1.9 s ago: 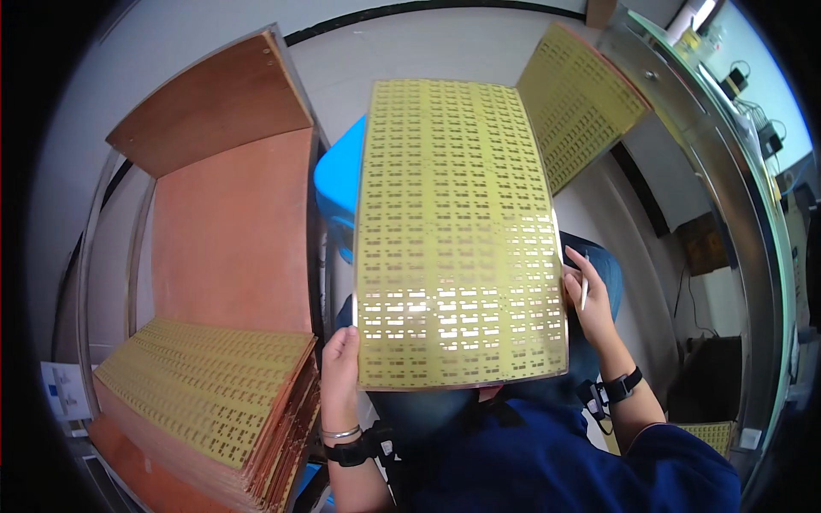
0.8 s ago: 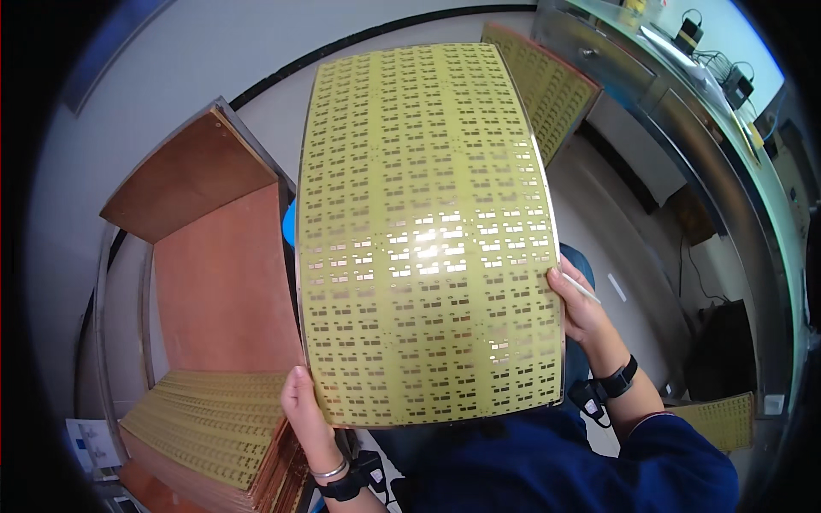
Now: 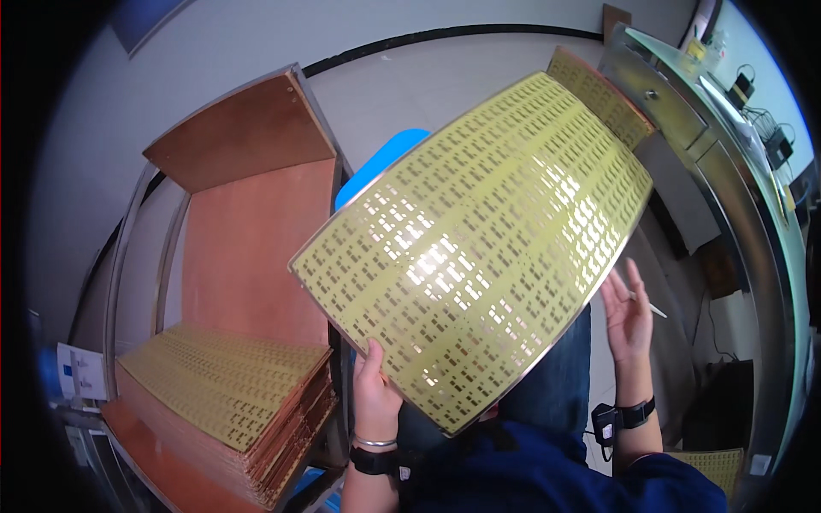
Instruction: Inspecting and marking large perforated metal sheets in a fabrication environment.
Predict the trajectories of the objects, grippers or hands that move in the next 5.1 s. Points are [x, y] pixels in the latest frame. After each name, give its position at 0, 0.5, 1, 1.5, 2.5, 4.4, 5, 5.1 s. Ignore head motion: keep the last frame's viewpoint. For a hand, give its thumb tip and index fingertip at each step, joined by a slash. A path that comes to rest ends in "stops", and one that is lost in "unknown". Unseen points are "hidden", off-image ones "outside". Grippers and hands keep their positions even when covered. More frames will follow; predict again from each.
yellow-green copper-patterned sheet: [494, 237] [476, 271] [476, 282] [479, 280] [481, 278] [486, 277] [482, 274] [478, 273]
white pen-shaped craft knife: [645, 304] [543, 360] [498, 403] [496, 403] [519, 376] [527, 391] [526, 386] [531, 384]
right hand: [641, 280]/[627, 260] [526, 356]/[510, 355] [483, 405]/[466, 394] [482, 409]/[461, 390] [505, 367]/[489, 356] [513, 388]/[498, 378] [510, 383]/[495, 373] [513, 383]/[500, 371]

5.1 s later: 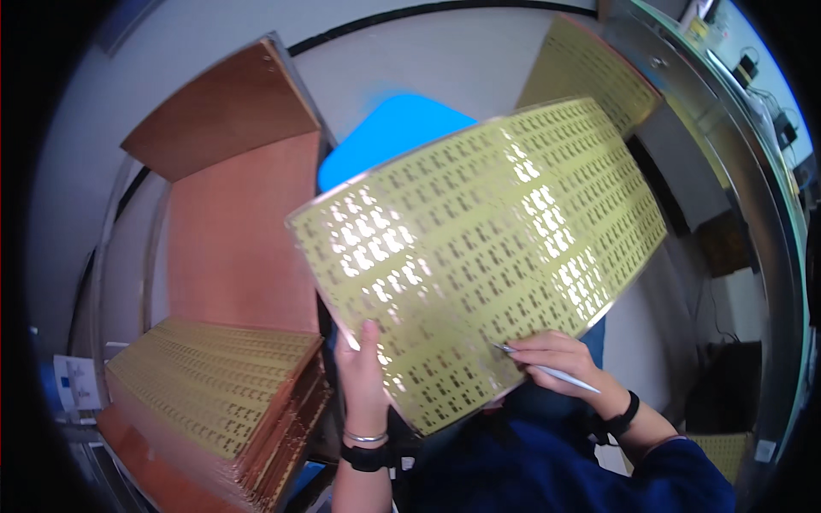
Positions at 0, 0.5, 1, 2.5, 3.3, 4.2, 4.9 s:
yellow-green copper-patterned sheet: [488, 248] [499, 240] [468, 263] [524, 277] [540, 225] [479, 189] [465, 174]
white pen-shaped craft knife: [548, 369] [630, 285] [656, 236] [700, 280] [674, 303] [650, 290] [646, 270]
left hand: [369, 322]/[362, 299] [382, 331]/[377, 310] [312, 359]/[315, 341] [320, 315]/[322, 308] [228, 328]/[275, 285] [411, 255]/[405, 219] [401, 240]/[394, 257]
right hand: [528, 368]/[514, 356] [619, 267]/[611, 247] [647, 224]/[643, 220] [695, 257]/[669, 253] [664, 283]/[651, 270] [638, 260]/[629, 244] [634, 252]/[631, 238]

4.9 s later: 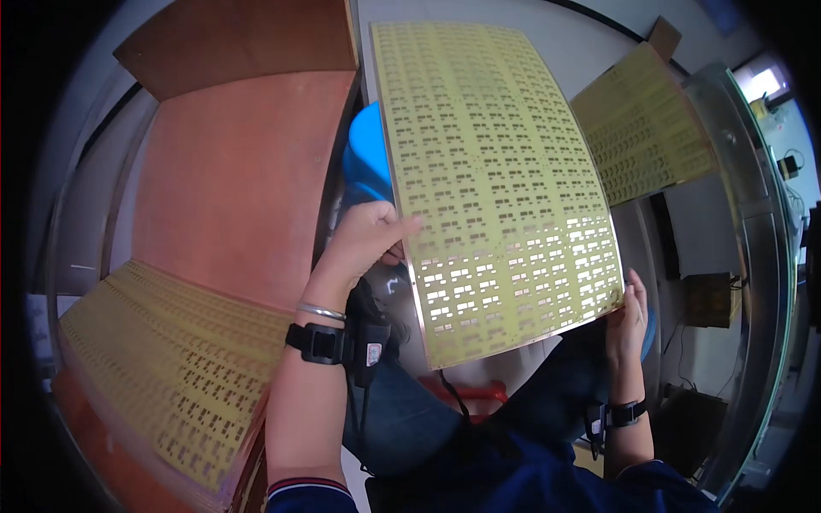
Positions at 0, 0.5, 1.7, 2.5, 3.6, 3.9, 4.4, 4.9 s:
white pen-shaped craft knife: [638, 305] [576, 322] [545, 372] [532, 371] stops
left hand: [418, 220]/[405, 236] [481, 299]/[485, 273] [417, 224]/[389, 200] [424, 198]/[407, 183] [422, 205]/[440, 202] stops
right hand: [632, 287]/[630, 272] [594, 308]/[545, 312] [521, 362]/[509, 352] [507, 357]/[501, 342] [502, 351]/[501, 340] [499, 347]/[498, 341] stops

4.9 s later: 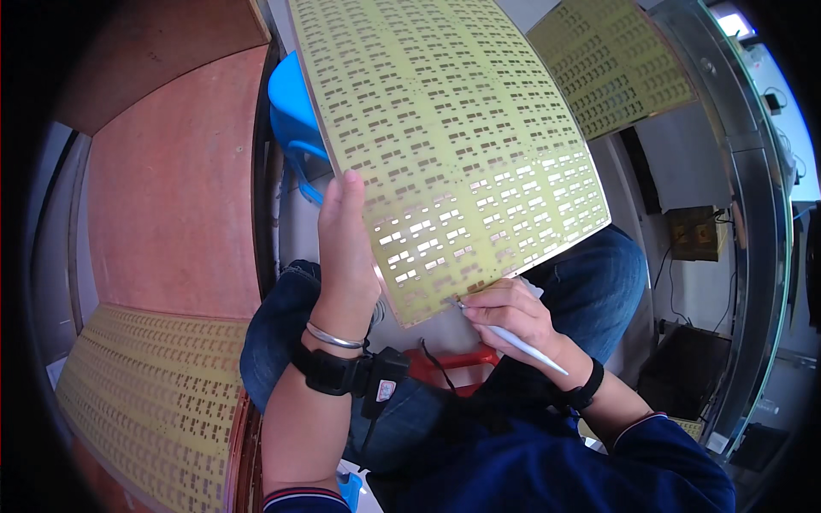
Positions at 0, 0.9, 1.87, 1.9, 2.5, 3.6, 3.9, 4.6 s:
yellow-green copper-patterned sheet: [440, 97] hidden [437, 82] stops
white pen-shaped craft knife: [512, 337] [517, 337] [515, 328] [514, 328] [508, 335] [479, 349] [477, 350] [503, 337]
right hand: [474, 315]/[471, 314] [473, 314]/[473, 316] [480, 303]/[476, 297] [480, 304]/[476, 298] [475, 313]/[473, 304] [457, 323]/[462, 315] [456, 323]/[460, 313] [468, 298]/[465, 288]

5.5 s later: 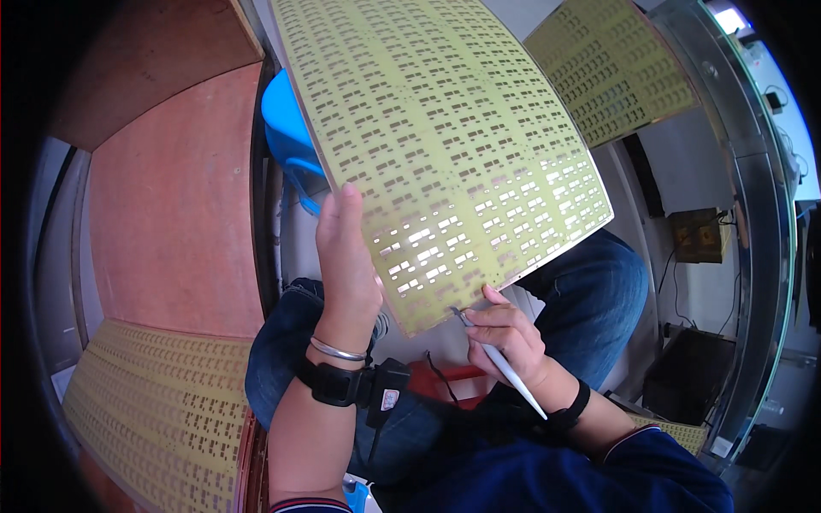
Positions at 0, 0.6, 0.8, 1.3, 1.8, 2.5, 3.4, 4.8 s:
white pen-shaped craft knife: [500, 363] [486, 349] [505, 353] [510, 360] [507, 361] [499, 353] [509, 362] [512, 362]

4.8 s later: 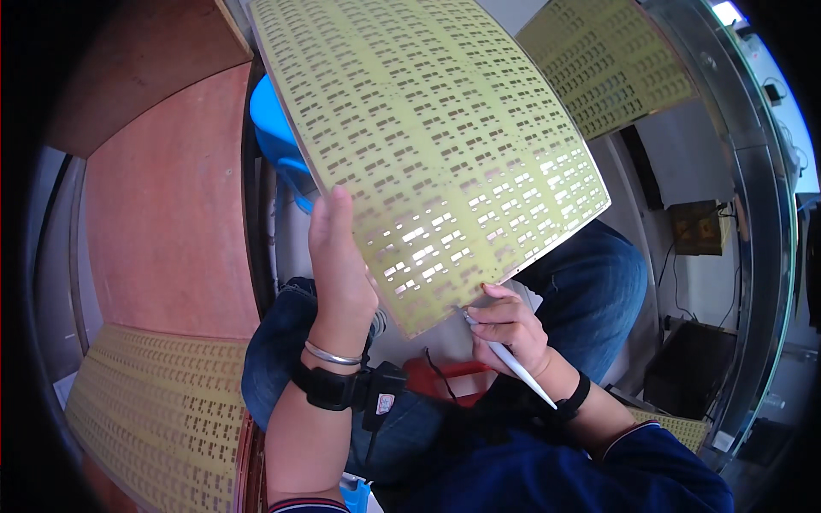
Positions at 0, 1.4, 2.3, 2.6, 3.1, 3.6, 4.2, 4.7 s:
white pen-shaped craft knife: [508, 359] [501, 353] [501, 360] [498, 353] [528, 341] [511, 354] stops
right hand: [474, 326]/[480, 331] [467, 325]/[475, 326] [467, 331]/[475, 331] [464, 325]/[473, 325] [480, 324]/[481, 312] [477, 328]/[482, 324] stops

